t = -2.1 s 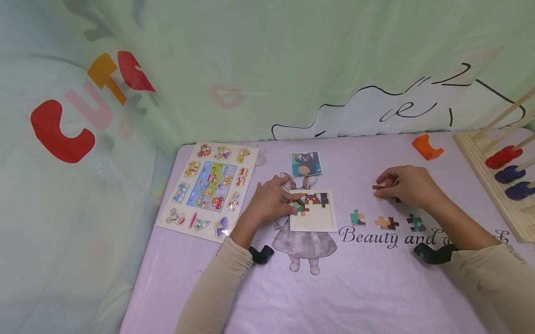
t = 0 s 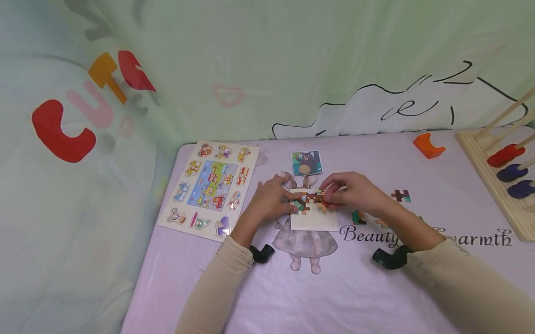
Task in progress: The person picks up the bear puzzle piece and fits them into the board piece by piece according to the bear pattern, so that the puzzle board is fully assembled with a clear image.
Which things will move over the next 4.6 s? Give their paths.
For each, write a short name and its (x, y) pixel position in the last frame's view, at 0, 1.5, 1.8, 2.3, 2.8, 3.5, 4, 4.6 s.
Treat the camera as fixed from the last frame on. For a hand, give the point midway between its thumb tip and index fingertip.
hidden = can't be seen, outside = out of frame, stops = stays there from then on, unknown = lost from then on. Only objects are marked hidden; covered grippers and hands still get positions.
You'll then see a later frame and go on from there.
brown and tan bear-body puzzle piece: (322, 206) (310, 212) stops
right hand: (335, 195) (326, 204) (325, 203) (326, 204) (329, 203) stops

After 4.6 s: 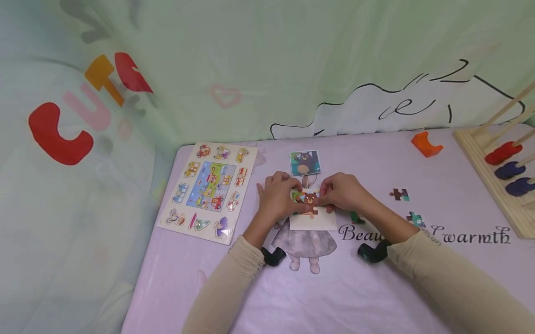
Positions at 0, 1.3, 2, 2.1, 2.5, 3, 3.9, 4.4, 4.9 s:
right hand: (331, 201) (331, 201) (331, 202) (331, 202) (331, 202) (342, 196) (394, 183) (408, 190) (407, 193)

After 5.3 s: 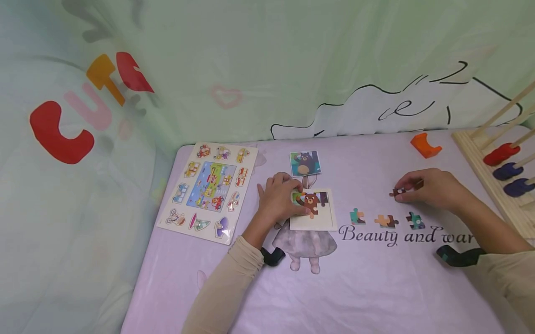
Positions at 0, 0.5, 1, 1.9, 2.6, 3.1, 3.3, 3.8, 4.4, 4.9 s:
dark brown and teal puzzle piece: (400, 192) (399, 193) (396, 194) (369, 198) (344, 202) (330, 207) (326, 208) stops
right hand: (407, 194) (407, 195) (404, 192) (383, 196) (358, 200) (345, 201) stops

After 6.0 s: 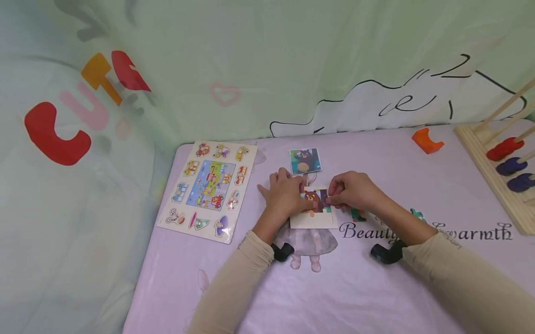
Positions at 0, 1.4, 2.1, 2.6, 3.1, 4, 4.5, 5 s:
left hand: (321, 199) (323, 200) (324, 201) (324, 201) (312, 200) (309, 199) (308, 196) (307, 192)
right hand: (341, 198) (340, 198) (341, 200) (340, 199) (341, 199) (349, 198) (363, 204) (370, 208)

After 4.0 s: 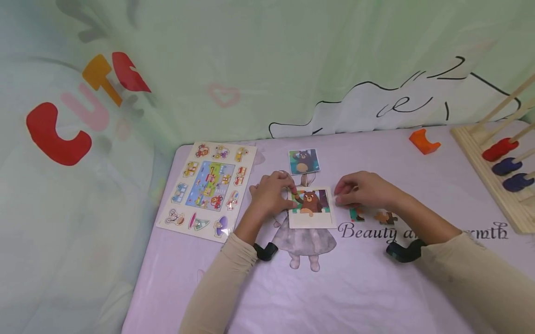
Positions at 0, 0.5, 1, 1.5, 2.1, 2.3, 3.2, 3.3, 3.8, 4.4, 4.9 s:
teal puzzle piece with tan corner: (357, 214) (357, 214) (357, 214) (357, 213) (357, 213) (357, 213) (356, 213) (356, 213) (357, 212) (347, 206) (330, 205)
right hand: (347, 198) (361, 204) (368, 208) (370, 212) (371, 215) (370, 215) (370, 213) (370, 213) (371, 213) (358, 204) (342, 201)

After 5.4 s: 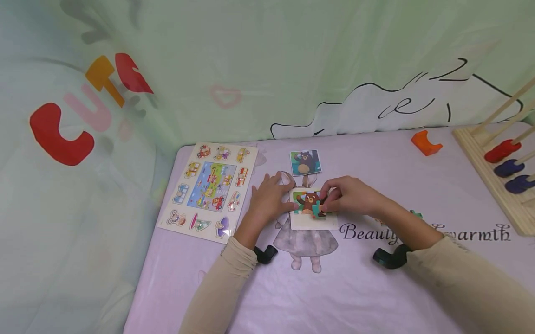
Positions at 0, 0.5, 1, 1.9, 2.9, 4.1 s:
teal puzzle piece with tan corner: (318, 210) (309, 214) (302, 215) (300, 218) stops
right hand: (332, 205) (326, 209) (321, 211) (318, 216) (317, 217) (319, 213)

